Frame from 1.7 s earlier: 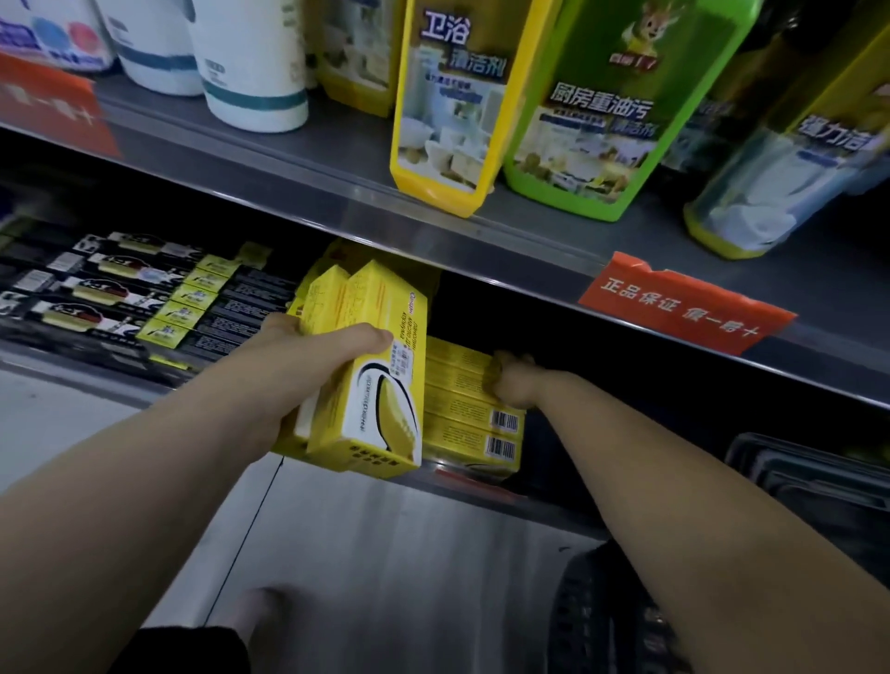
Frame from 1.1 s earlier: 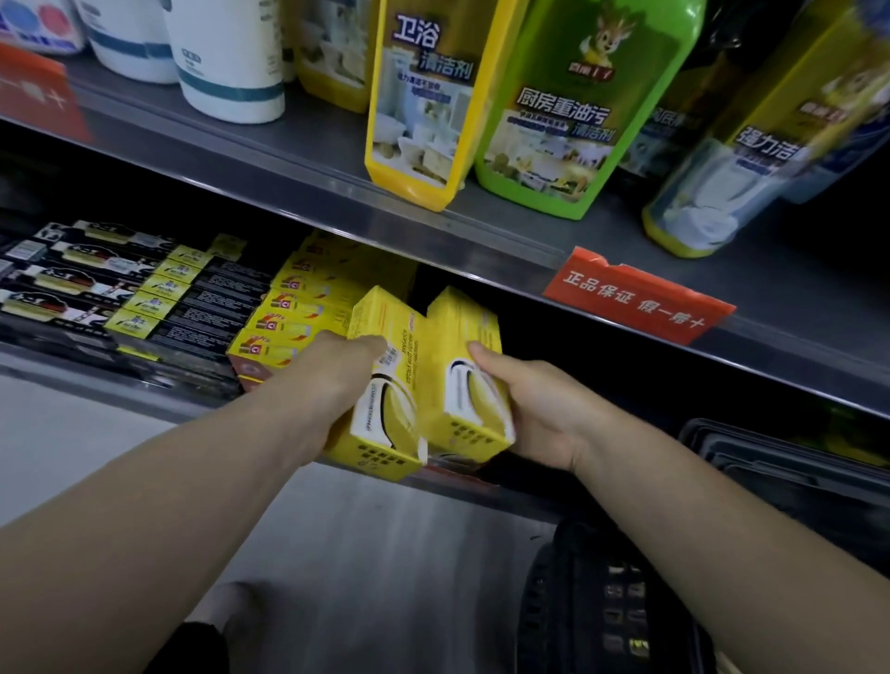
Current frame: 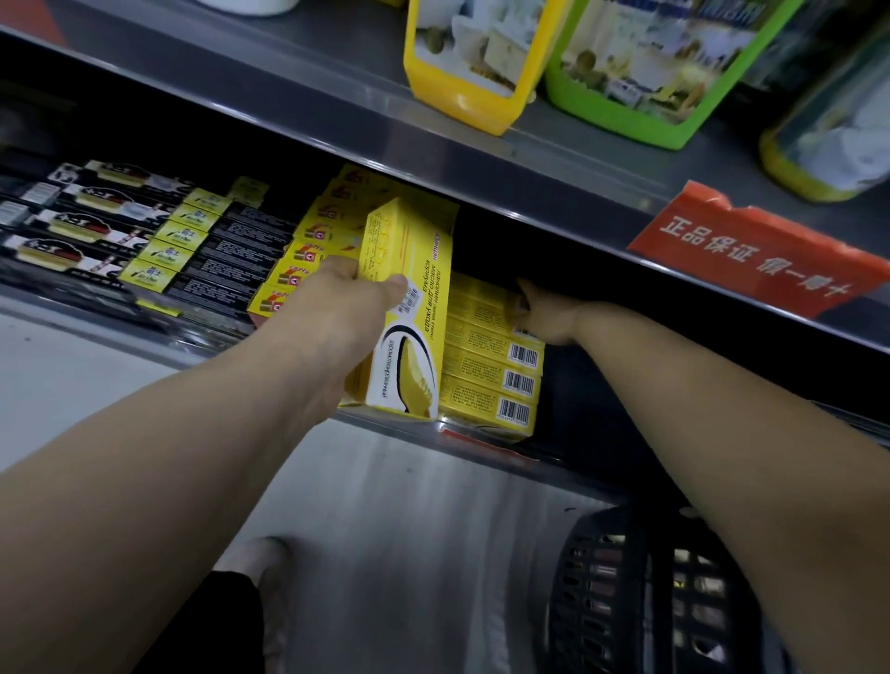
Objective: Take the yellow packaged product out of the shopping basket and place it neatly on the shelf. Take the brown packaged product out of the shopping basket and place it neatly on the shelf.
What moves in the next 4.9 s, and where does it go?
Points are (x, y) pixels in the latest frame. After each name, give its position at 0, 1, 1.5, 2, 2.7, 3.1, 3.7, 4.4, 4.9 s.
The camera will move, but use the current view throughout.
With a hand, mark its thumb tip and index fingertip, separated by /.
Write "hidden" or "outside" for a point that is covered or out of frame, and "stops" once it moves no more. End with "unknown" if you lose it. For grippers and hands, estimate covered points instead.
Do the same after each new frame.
yellow shoe polish box: (405, 308) (538, 359) (510, 381) (548, 278) (483, 276) (501, 278) stops
left hand: (398, 270)/(373, 268) (489, 349)/(469, 271) (509, 374)/(495, 383) (479, 345)/(475, 330) (511, 357)/(501, 317) (664, 423)/(658, 390) outside (869, 648)/outside outside
right hand: (507, 320)/(509, 277) (567, 372)/(552, 347) (527, 391)/(501, 379) (555, 274)/(567, 262) (516, 305)/(512, 293) (658, 374)/(640, 360) outside outside/(783, 662) outside

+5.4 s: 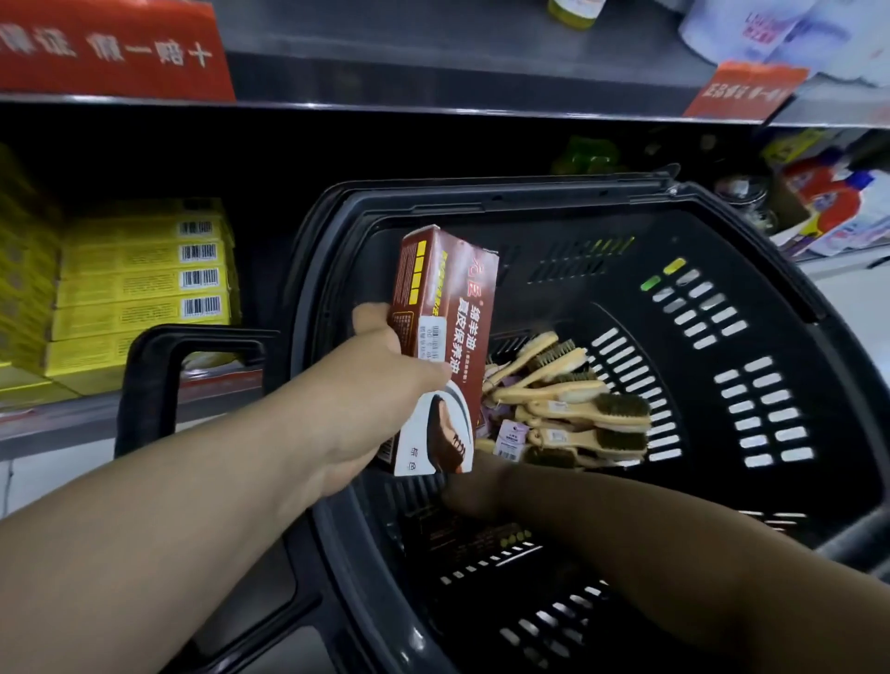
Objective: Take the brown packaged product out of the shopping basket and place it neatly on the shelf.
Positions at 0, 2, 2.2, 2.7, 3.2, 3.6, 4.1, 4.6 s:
brown shoe polish box: hidden (613, 299) (550, 226) (247, 244) (348, 285) (330, 250) (301, 308) (292, 323)
brown shoe polish box: (480, 535) (461, 306) (415, 283) outside (222, 310) (144, 315) (33, 305) (78, 296)
brown shoe polish box: (442, 350) (385, 317) (349, 317) outside (147, 338) (136, 406) outside (2, 315)
left hand: (450, 364)/(427, 312) (502, 272)/(444, 302) (478, 248)/(496, 293) (156, 242)/(164, 240) (209, 312)/(223, 319) (194, 283)/(238, 303) (66, 290)/(23, 304) (104, 280)/(74, 294)
right hand: (467, 510)/(464, 500) (613, 361)/(600, 246) (555, 374)/(536, 243) (290, 214)/(319, 224) (358, 237)/(350, 258) (321, 225)/(330, 248) (332, 320)/(293, 295) (314, 342)/(283, 306)

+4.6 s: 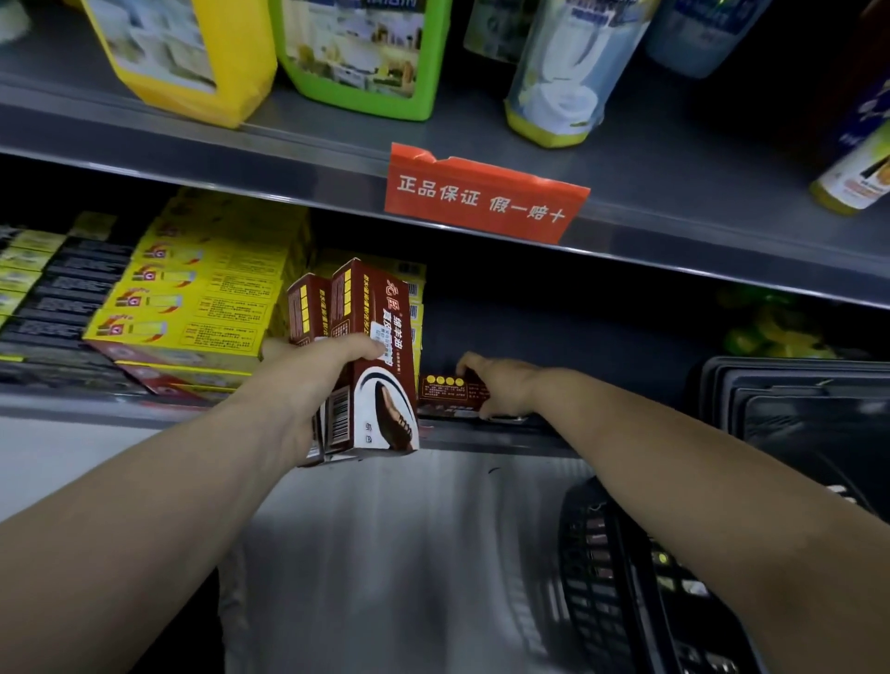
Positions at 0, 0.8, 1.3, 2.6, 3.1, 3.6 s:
brown shoe polish box: (373, 357) (492, 331) (470, 368) (480, 369) stops
brown shoe polish box: (311, 354) (350, 357) (365, 356) (480, 343) stops
brown shoe polish box: hidden hidden hidden hidden (854, 620) (638, 542)
left hand: (385, 344)/(339, 339) (343, 325)/(323, 325) (356, 324)/(336, 326) (455, 354)/(460, 332) (791, 512)/(818, 497) (820, 539)/(810, 524)
right hand: (478, 415)/(456, 373) (496, 338)/(496, 302) (495, 420)/(473, 346) (477, 348)/(468, 314) (758, 464)/(747, 456) (627, 538)/(608, 487)

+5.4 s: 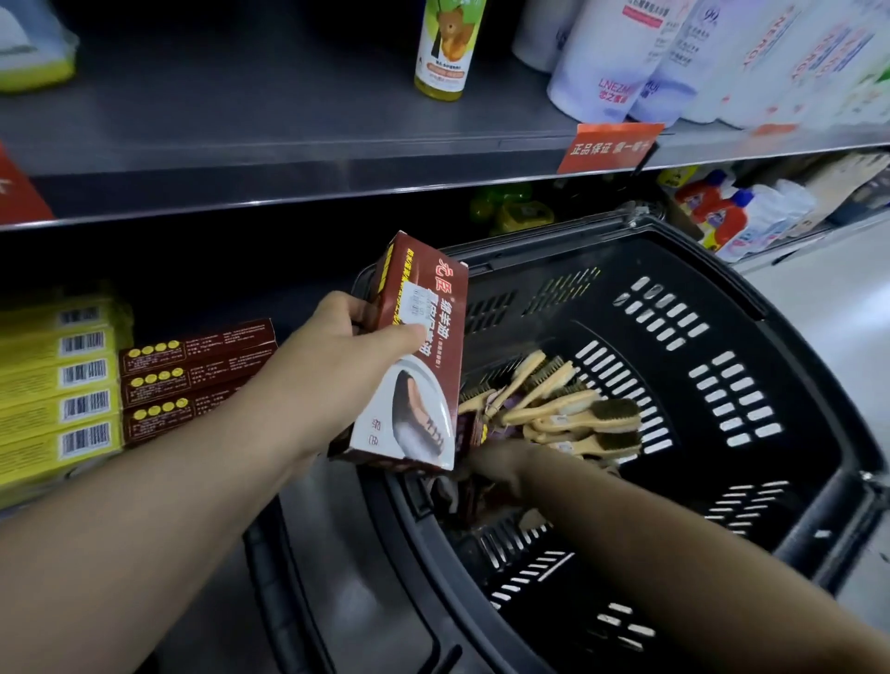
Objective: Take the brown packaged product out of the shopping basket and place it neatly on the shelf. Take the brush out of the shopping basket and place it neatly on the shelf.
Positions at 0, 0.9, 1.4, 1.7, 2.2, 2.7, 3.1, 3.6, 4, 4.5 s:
brown shoe polish box: (480, 497) (221, 352) (195, 283) (192, 319) stops
brown shoe polish box: (410, 350) (99, 429) outside (31, 422) (56, 369) (171, 275) (175, 297) (187, 294) stops
left hand: (426, 319)/(398, 316) (159, 329)/(176, 365) outside/(8, 407) (26, 402)/(33, 399) (43, 367)/(48, 370) (147, 378)/(117, 328) (157, 397)/(123, 343) (195, 337)/(215, 306) (507, 398)/(509, 377) (552, 392)/(548, 390)
right hand: (451, 476)/(450, 485) (207, 326)/(185, 368) (215, 282)/(204, 254) (205, 332)/(184, 306) (51, 333)/(77, 359) (175, 272)/(169, 238) (177, 310)/(163, 279) (212, 301)/(187, 291) (523, 365)/(507, 360) (552, 410)/(552, 393)

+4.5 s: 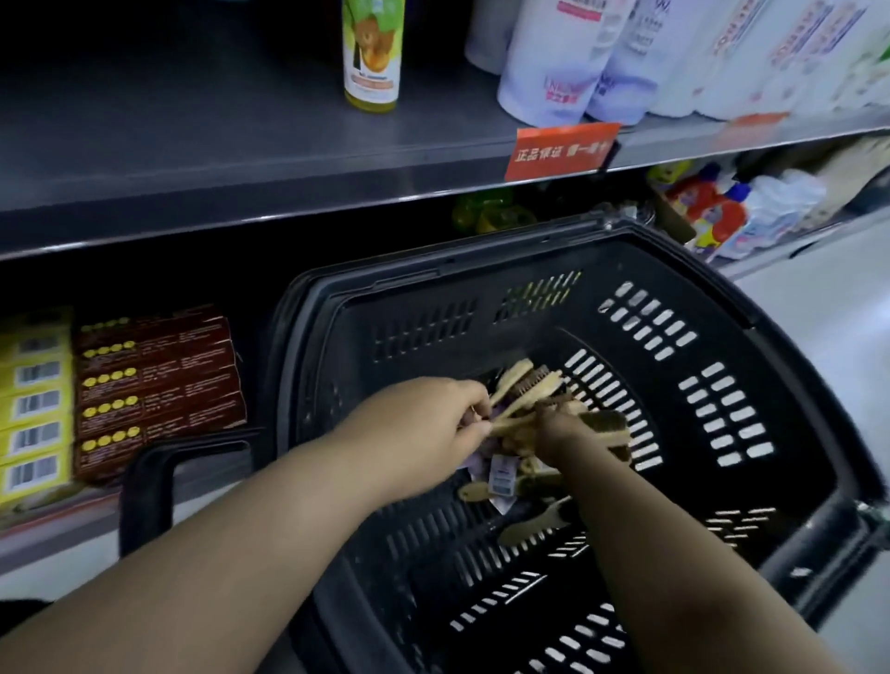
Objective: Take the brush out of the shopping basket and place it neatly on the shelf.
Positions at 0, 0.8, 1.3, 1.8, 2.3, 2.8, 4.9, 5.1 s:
wooden shoe brush: (556, 424) (467, 420) (460, 369) (473, 345) (497, 416) (474, 360) (433, 377) (433, 365)
wooden shoe brush: hidden hidden (543, 418) (539, 387) (565, 432) (520, 376) (467, 385) (466, 375)
wooden shoe brush: hidden hidden hidden hidden hidden hidden (567, 430) (598, 398)
left hand: (497, 419)/(498, 415) (475, 421)/(486, 422) (455, 374)/(466, 370) (457, 384)/(456, 363) (508, 432)/(522, 454) (488, 395)/(491, 372) (461, 428)/(478, 417) (465, 409)/(479, 401)
right hand: (533, 426)/(535, 407) (473, 462)/(460, 438) (571, 422)/(575, 388) (559, 376)/(558, 358) (643, 388)/(609, 333) (500, 364)/(473, 356) (577, 442)/(577, 456) (572, 407)/(574, 409)

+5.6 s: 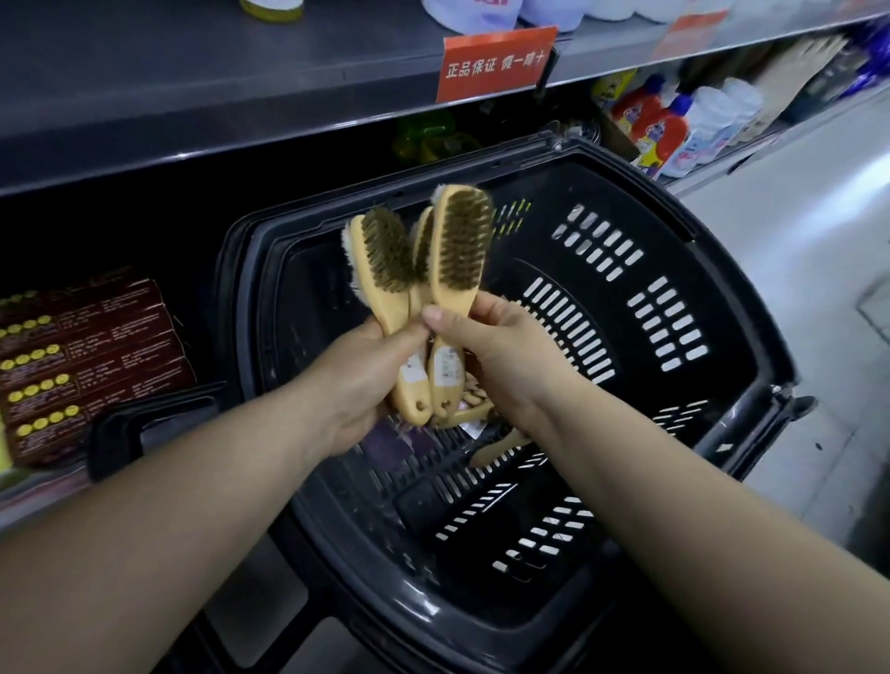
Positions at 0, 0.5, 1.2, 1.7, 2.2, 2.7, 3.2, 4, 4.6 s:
wooden shoe brush: (389, 308) (379, 312) (370, 323) (372, 317) (369, 321) (370, 318) (378, 330) outside outside
wooden shoe brush: (421, 285) (406, 304) (396, 302) (398, 295) hidden hidden hidden (45, 382) hidden
wooden shoe brush: (452, 299) (425, 310) (416, 323) (424, 309) (417, 303) (410, 305) (423, 315) (66, 319) (6, 400)
wooden shoe brush: hidden hidden (479, 333) (496, 319) (470, 307) (444, 309) (456, 324) (166, 307) (63, 352)
wooden shoe brush: hidden hidden hidden hidden hidden hidden (495, 374) (308, 353) (154, 332)
left hand: (436, 308)/(442, 310) (434, 343)/(426, 328) (425, 354)/(420, 347) (431, 337)/(424, 329) (439, 323)/(438, 319) (442, 369)/(428, 335) (440, 383)/(434, 352) (173, 454)/(177, 394) (112, 453)/(105, 422)
right hand: (424, 314)/(416, 306) (450, 282)/(442, 292) (477, 331)/(472, 342) (482, 316)/(460, 314) (456, 319)/(429, 321) (491, 382)/(485, 371) (471, 397)/(467, 381) (253, 250)/(225, 254) (161, 268)/(126, 286)

